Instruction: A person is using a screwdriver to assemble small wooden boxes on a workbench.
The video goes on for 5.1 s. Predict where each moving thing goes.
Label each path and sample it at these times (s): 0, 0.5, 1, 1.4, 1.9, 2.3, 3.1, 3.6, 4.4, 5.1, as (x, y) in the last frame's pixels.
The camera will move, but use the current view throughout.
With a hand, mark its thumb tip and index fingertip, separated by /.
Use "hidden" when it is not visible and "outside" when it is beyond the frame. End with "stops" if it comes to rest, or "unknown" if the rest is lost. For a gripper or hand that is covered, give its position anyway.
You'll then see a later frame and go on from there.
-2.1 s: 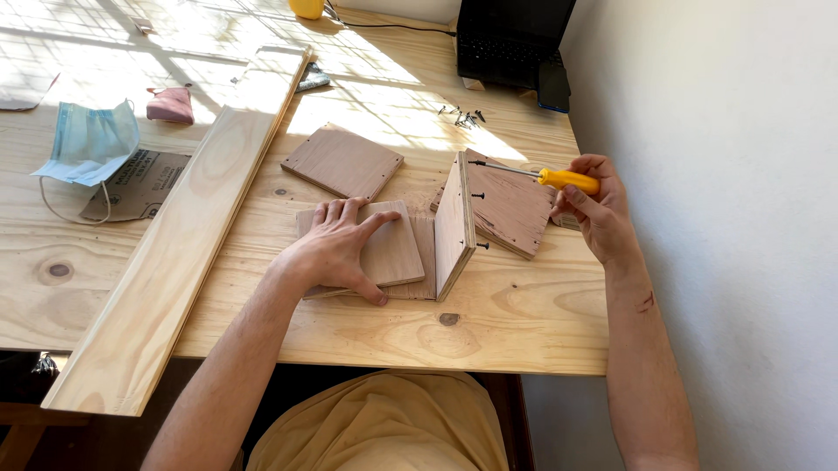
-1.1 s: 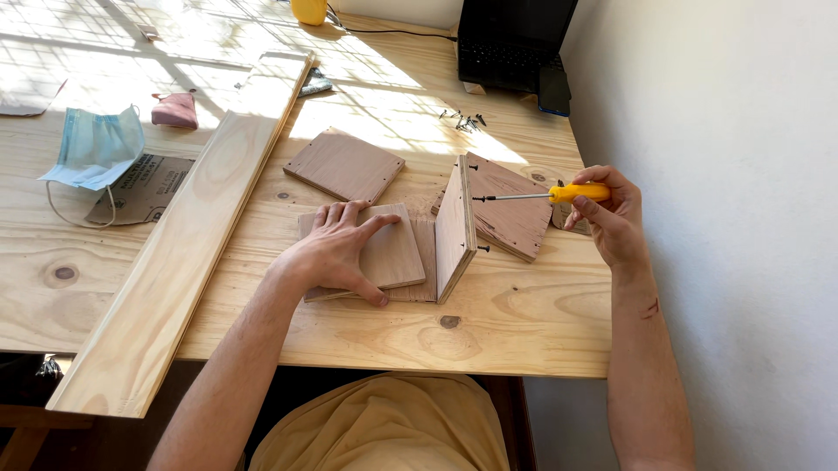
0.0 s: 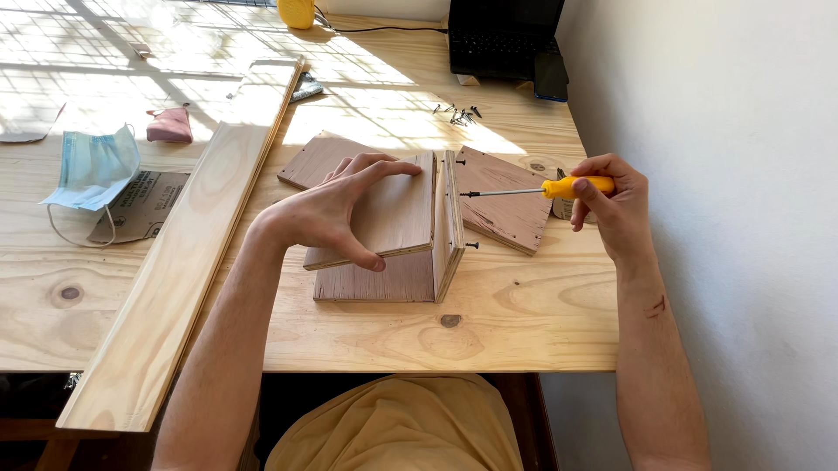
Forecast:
yellow-handled screwdriver: (554, 188) (533, 217) (512, 255) (509, 266) (510, 267) (511, 269) (562, 198) (559, 195) (556, 190) (553, 191)
left hand: (384, 283)/(419, 171) (394, 287)/(425, 173) (392, 289)/(425, 174) (387, 286)/(424, 172) (388, 284)/(427, 173) (386, 279)/(429, 171) (387, 269)/(432, 176) stops
right hand: (576, 179)/(576, 172) (540, 205)/(541, 196) (510, 269)/(507, 255) (512, 283)/(508, 271) (513, 282)/(508, 271) (515, 284)/(508, 270) (566, 205)/(577, 187) (568, 193)/(573, 185) (583, 180)/(584, 169) (586, 180)/(581, 171)

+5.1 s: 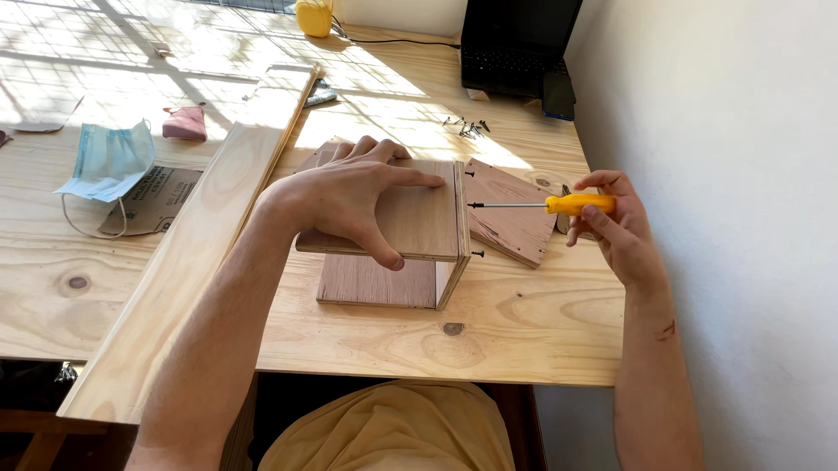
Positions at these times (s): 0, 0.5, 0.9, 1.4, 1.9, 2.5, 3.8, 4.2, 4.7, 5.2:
yellow-handled screwdriver: (557, 205) (553, 205) (554, 204) (554, 204) (555, 206) (552, 210) (552, 209) (549, 201) (561, 199) (519, 276)
square plywood panel: (385, 207) (383, 209) (382, 209) (382, 209) (383, 209) (382, 211) (380, 214) (374, 214) (366, 221) (361, 237)
left hand: (398, 271)/(443, 187) (396, 272)/(442, 188) (398, 273)/(442, 188) (398, 274)/(449, 196) (398, 274)/(449, 195) (398, 274)/(449, 195) (394, 276)/(443, 195) (388, 278)/(436, 195) (376, 279)/(407, 173) (383, 319)/(367, 177)
right hand: (589, 196)/(585, 188) (582, 198)/(579, 193) (581, 199)/(581, 190) (575, 204)/(579, 196) (578, 200)/(572, 198) (588, 192)/(578, 188) (585, 195)/(581, 186) (572, 201)/(577, 188) (585, 194)/(580, 187) (533, 291)/(536, 267)

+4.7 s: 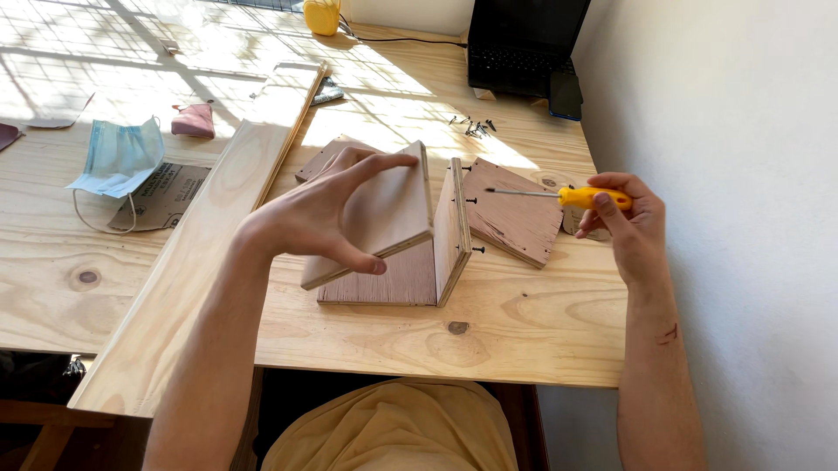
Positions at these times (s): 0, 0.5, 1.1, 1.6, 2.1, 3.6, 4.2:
yellow-handled screwdriver: (571, 196) (526, 274) (529, 286) stops
square plywood panel: (376, 216) (370, 232) (371, 240) (363, 248) (385, 264) (375, 203) (372, 202)
left hand: (384, 274)/(417, 169) (391, 314)/(377, 173) (392, 304)/(348, 164) (295, 220)/(360, 211) (363, 277)/(381, 245) (375, 224)/(402, 191) (371, 224)/(402, 192)
right hand: (595, 192)/(590, 186) (540, 289)/(544, 265) (461, 323)/(465, 288) (427, 280)/(430, 267) (455, 265)/(452, 254) (467, 305)/(467, 250) (455, 296)/(455, 247)

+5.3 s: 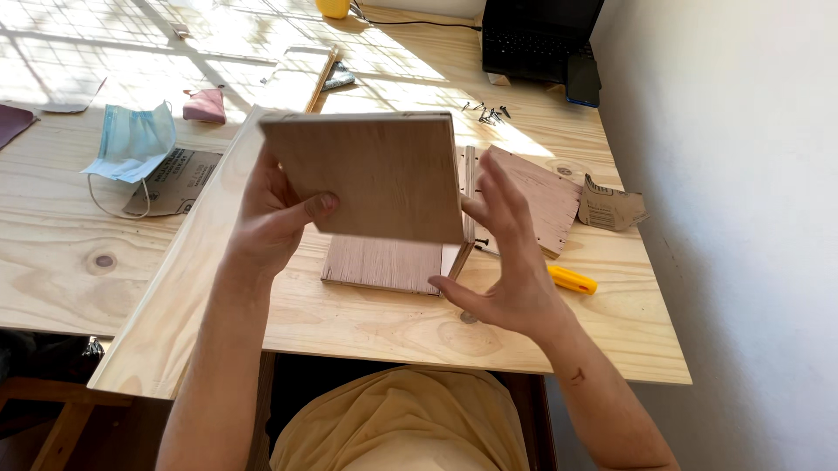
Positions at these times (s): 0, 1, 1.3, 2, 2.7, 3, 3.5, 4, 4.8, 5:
yellow-handled screwdriver: (557, 275) (557, 275) (545, 271) (598, 206) (584, 198) (584, 199) (579, 198) (583, 201) stops
square plywood panel: (369, 177) (378, 182) (384, 184) (385, 185) (388, 184) (388, 183) (387, 182) (389, 180) (390, 183) (371, 189)
left hand: (337, 199)/(315, 140) (322, 195)/(311, 145) (332, 202)/(321, 153) (340, 199)/(326, 149) (337, 201)/(324, 152) (337, 200)/(322, 152) (336, 196)/(319, 147) (334, 196)/(326, 150) (332, 192)/(338, 160) (329, 207)/(331, 175)
right hand: (435, 256)/(461, 192) (576, 217)/(574, 195) (562, 287)/(563, 261) (627, 216)/(619, 202) (617, 200)/(600, 185) (616, 201)/(598, 186) (611, 201)/(593, 188) (616, 201)/(596, 189) stops

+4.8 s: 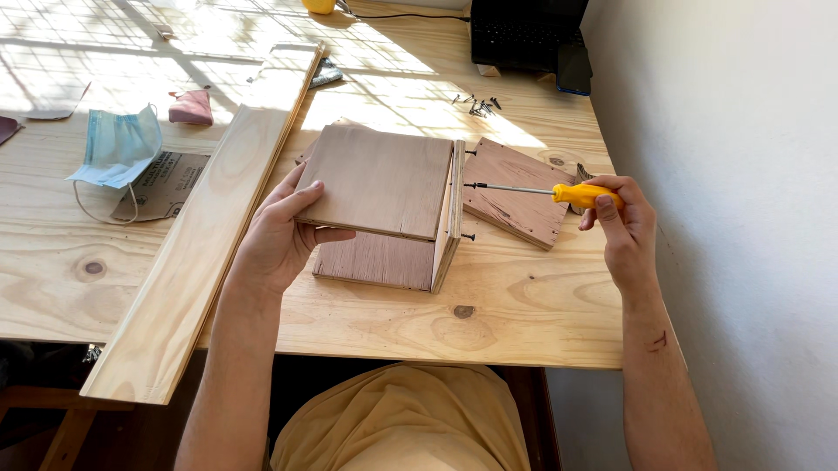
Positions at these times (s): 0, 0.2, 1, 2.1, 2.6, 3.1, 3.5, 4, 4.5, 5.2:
square plywood panel: (377, 182) (359, 188) (358, 221) (369, 175) (372, 179) stops
left hand: (318, 193)/(324, 159) (317, 208)/(318, 175) (335, 234)/(341, 200) (363, 200)/(400, 168) (363, 204)/(403, 170) (365, 203)/(407, 170) (367, 209)/(407, 173) (371, 212)/(410, 176) stops
right hand: (608, 192)/(590, 181) (607, 192)/(589, 181) (604, 193)/(586, 182) (598, 197)/(587, 184) (598, 196)/(588, 184) (593, 198)/(587, 183) (584, 202)/(589, 182) (589, 201)/(586, 187) (578, 206)/(586, 186) (574, 201)/(580, 182)

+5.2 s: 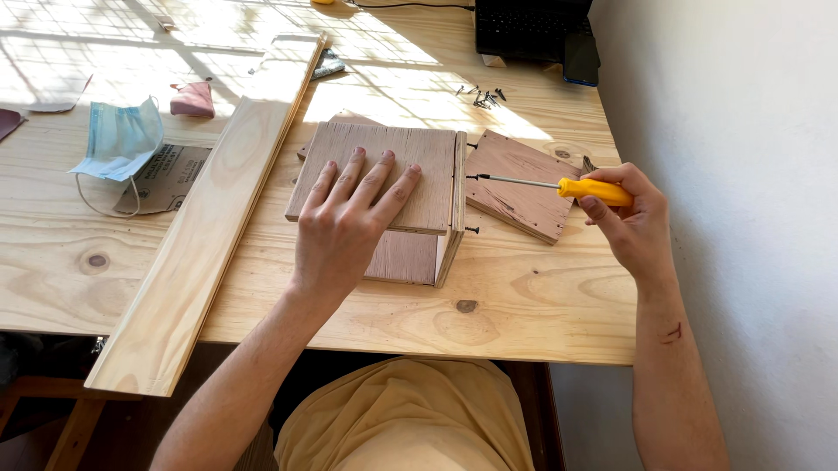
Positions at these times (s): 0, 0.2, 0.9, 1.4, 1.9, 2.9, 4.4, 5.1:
yellow-handled screwdriver: (571, 188) (575, 184) (587, 222) (584, 234) (579, 246) (580, 250) (578, 259) (572, 266)
left hand: (379, 201)/(415, 171) (381, 201)/(417, 172) (378, 193)/(414, 170) (377, 195)/(413, 172) (379, 193)/(414, 171) (375, 182)/(416, 166) stops
right hand: (582, 194)/(588, 175) (588, 188)/(590, 172) (607, 223)/(606, 206) (604, 239)/(604, 220) (598, 250)/(601, 238) (582, 268)/(605, 238) (597, 269)/(611, 245) (598, 282)/(610, 257)

